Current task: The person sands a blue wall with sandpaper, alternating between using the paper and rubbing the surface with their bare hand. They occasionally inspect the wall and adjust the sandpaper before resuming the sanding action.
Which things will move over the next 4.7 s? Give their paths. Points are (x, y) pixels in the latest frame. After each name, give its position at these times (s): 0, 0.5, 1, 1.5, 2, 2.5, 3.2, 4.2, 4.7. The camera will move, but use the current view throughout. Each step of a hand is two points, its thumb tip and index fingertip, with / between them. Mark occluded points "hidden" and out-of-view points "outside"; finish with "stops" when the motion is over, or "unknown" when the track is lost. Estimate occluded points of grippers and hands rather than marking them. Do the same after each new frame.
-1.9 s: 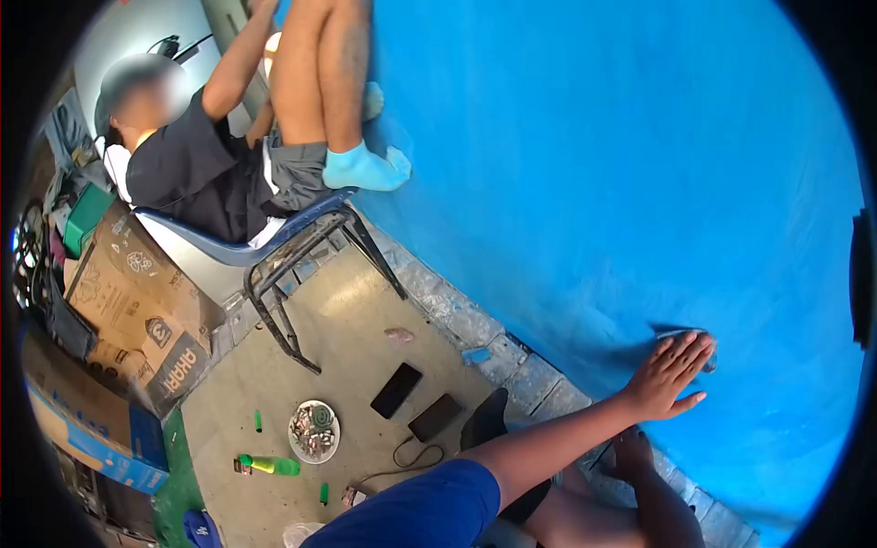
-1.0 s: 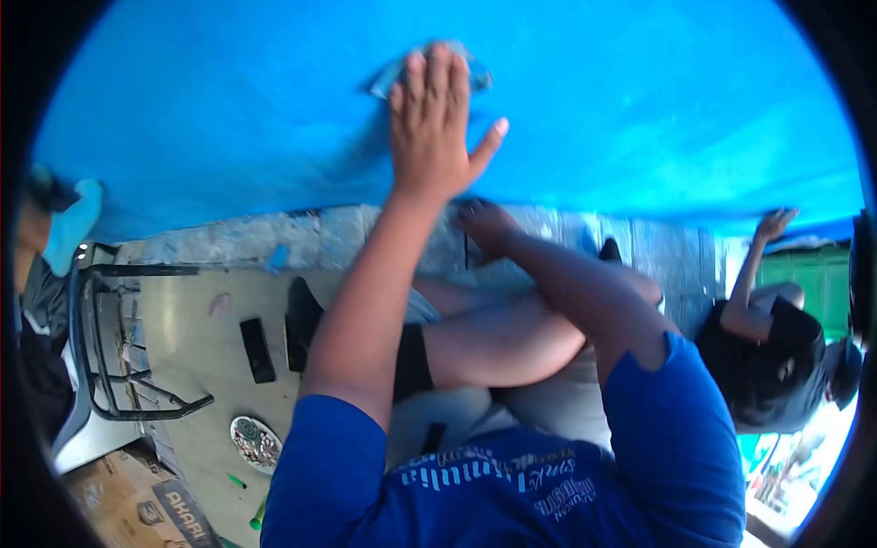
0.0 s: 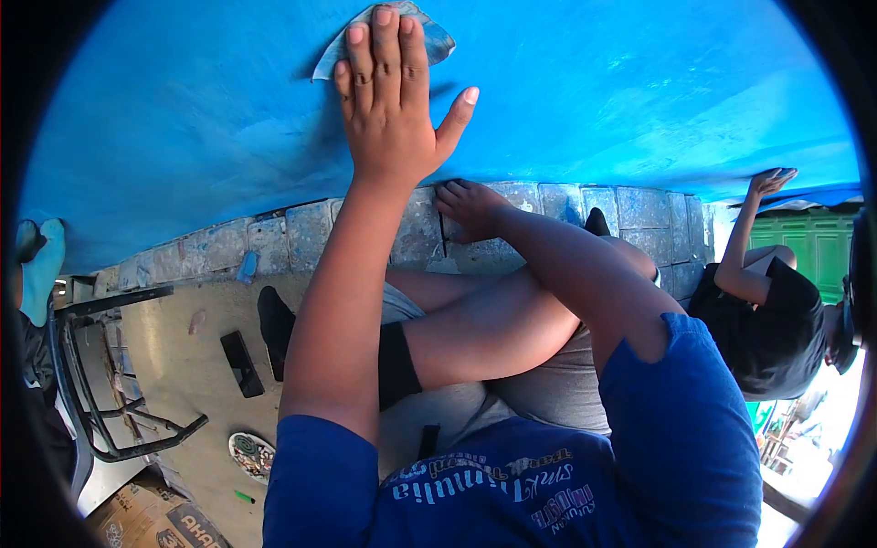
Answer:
small grey-blue sandpaper piece: (385, 41) (384, 43) (390, 43) (380, 44) (382, 47) (367, 84) (435, 63) (293, 29) (310, 121)
left hand: (472, 92)/(396, 21) (472, 92)/(407, 23) (478, 97)/(413, 23) (468, 94)/(398, 25) (466, 95)/(398, 29) (447, 113)/(379, 64) (517, 109)/(437, 29) (425, 56)/(306, 9) (393, 137)/(306, 104)
right hand: (455, 239)/(441, 198) (454, 240)/(442, 201) (795, 340)/(782, 300) (632, 302)/(600, 270) (476, 206)/(481, 204) (466, 226)/(479, 210) (460, 227)/(470, 209) (456, 236)/(465, 217) (461, 241)/(470, 217)

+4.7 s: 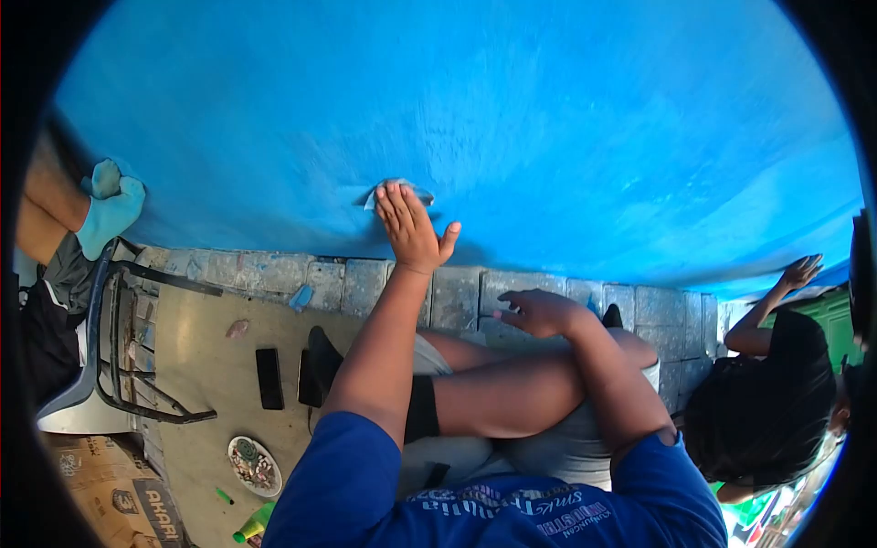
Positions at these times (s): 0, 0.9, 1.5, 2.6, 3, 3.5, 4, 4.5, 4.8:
small grey-blue sandpaper piece: (397, 196) (352, 174) (311, 160) (295, 163) (293, 164) (296, 163) (296, 163) (288, 163) (287, 164)
left hand: (458, 223)/(397, 181) (417, 174)/(331, 161) (371, 146)/(293, 138) (354, 147)/(275, 148) (351, 151)/(270, 147) (352, 146)/(276, 147) (351, 146)/(276, 149) (343, 149)/(271, 148) (350, 151)/(275, 147)
right hand: (494, 316)/(505, 299) (497, 316)/(508, 295) (488, 316)/(500, 299) (493, 315)/(504, 299) (494, 317)/(504, 301) (494, 317)/(503, 302) (494, 316)/(503, 301) (464, 336)/(452, 299) (377, 246)/(321, 111)

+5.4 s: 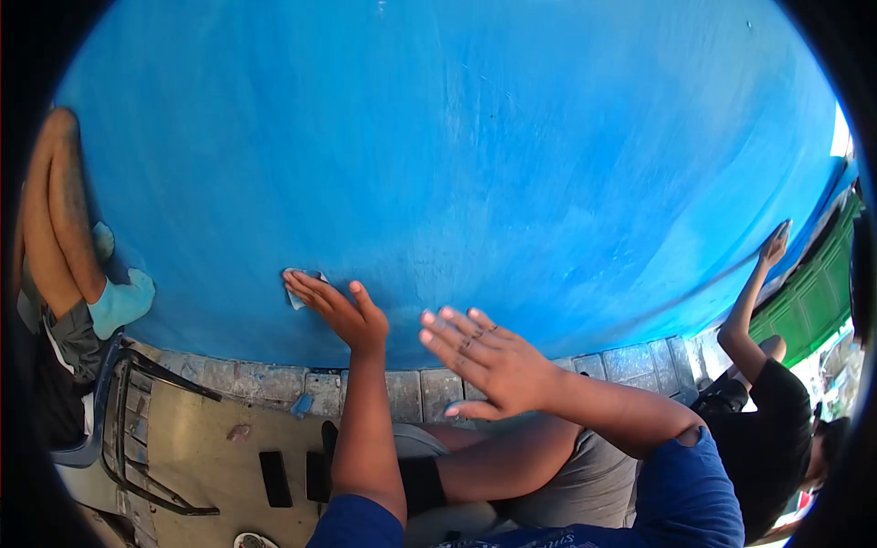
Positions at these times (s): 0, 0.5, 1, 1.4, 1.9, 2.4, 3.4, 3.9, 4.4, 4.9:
small grey-blue sandpaper piece: hidden hidden (309, 286) (305, 285) (309, 283) (413, 146) (401, 258) (369, 290) (398, 308) (377, 296)
right hand: (448, 407)/(428, 330) (609, 262)/(502, 259) (608, 259)/(513, 248) (478, 375)/(460, 381) (475, 395)/(456, 390) (484, 377)/(471, 386) (488, 397)/(481, 394) (481, 400)/(475, 392) (474, 405)/(475, 397) (466, 407)/(469, 397)

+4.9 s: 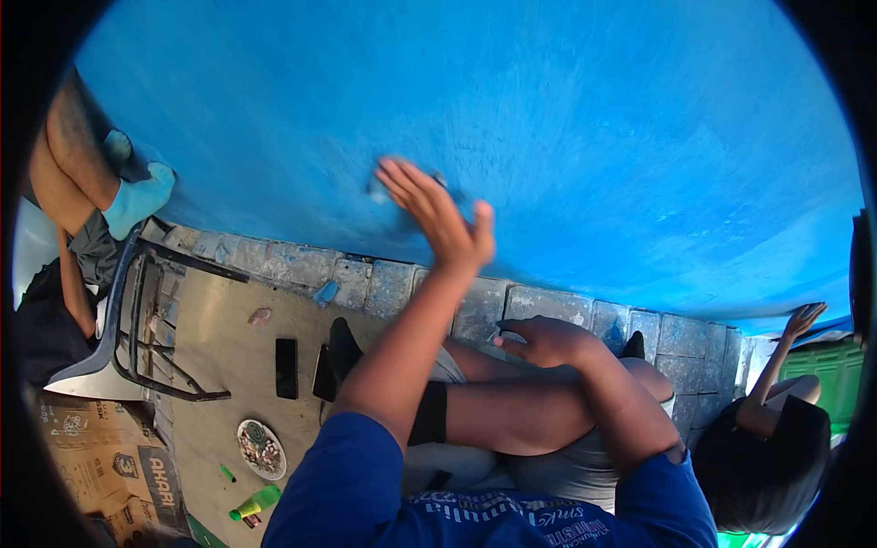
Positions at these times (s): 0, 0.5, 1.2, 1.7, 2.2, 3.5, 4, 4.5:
small grey-blue sandpaper piece: (404, 185) (334, 156) (447, 193) (367, 179) (365, 179) hidden hidden (364, 181)
left hand: (480, 196)/(391, 157) (427, 165)/(344, 127) (514, 219)/(441, 160) (433, 184)/(354, 156) (435, 185)/(354, 157) unknown
right hand: (497, 340)/(506, 324) (503, 341)/(512, 325) (510, 336)/(517, 317) (508, 331)/(515, 297) (505, 330)/(508, 290) stops

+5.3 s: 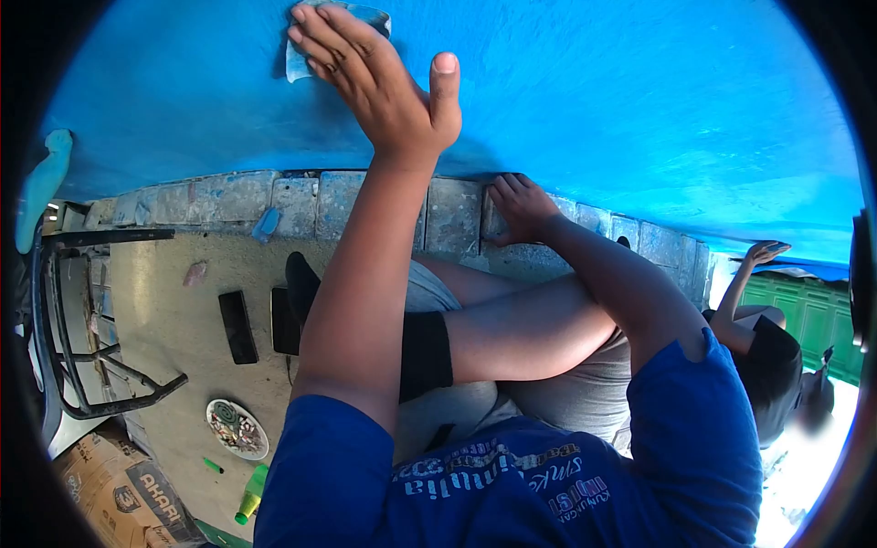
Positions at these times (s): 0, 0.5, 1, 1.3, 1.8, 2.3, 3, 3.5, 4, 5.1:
small grey-blue sandpaper piece: (336, 38) (333, 39) (331, 40) hidden hidden hidden hidden (305, 75) (335, 45) hidden
right hand: (493, 243)/(498, 189) (493, 241)/(501, 191) (500, 243)/(502, 192) (511, 244)/(514, 191) (518, 239)/(521, 184) (513, 236)/(512, 183) (506, 240)/(504, 190) (508, 244)/(502, 185) (508, 246)/(499, 188) (512, 248)/(489, 201)

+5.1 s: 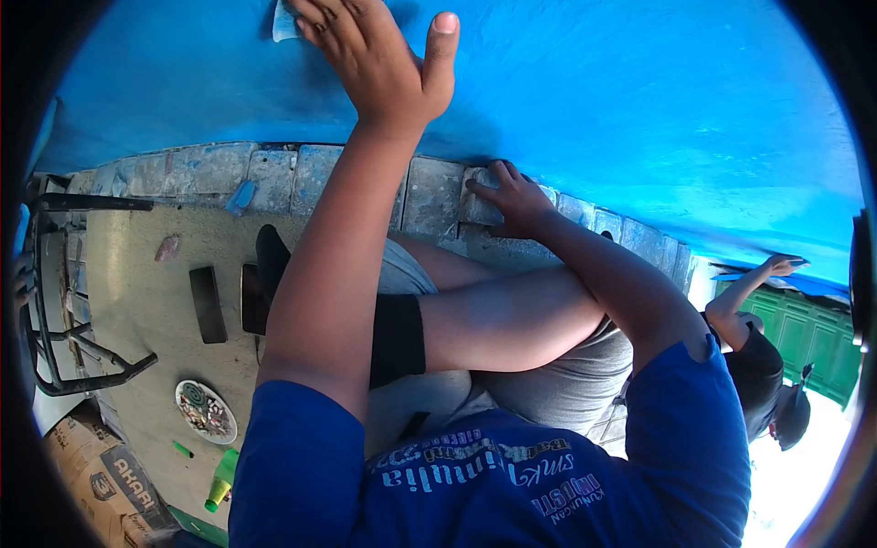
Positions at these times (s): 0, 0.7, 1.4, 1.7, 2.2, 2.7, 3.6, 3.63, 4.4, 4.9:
small grey-blue sandpaper piece: hidden (314, 9) outside outside outside outside outside outside outside (312, 2)
right hand: (492, 233)/(472, 184) (505, 210)/(505, 186) (491, 219)/(479, 178) (514, 173)/(516, 161) (614, 142)/(538, 153) (655, 176)/(673, 150) (667, 149)/(728, 160) (666, 148)/(728, 160) (648, 186)/(656, 172) (584, 162)/(594, 170)

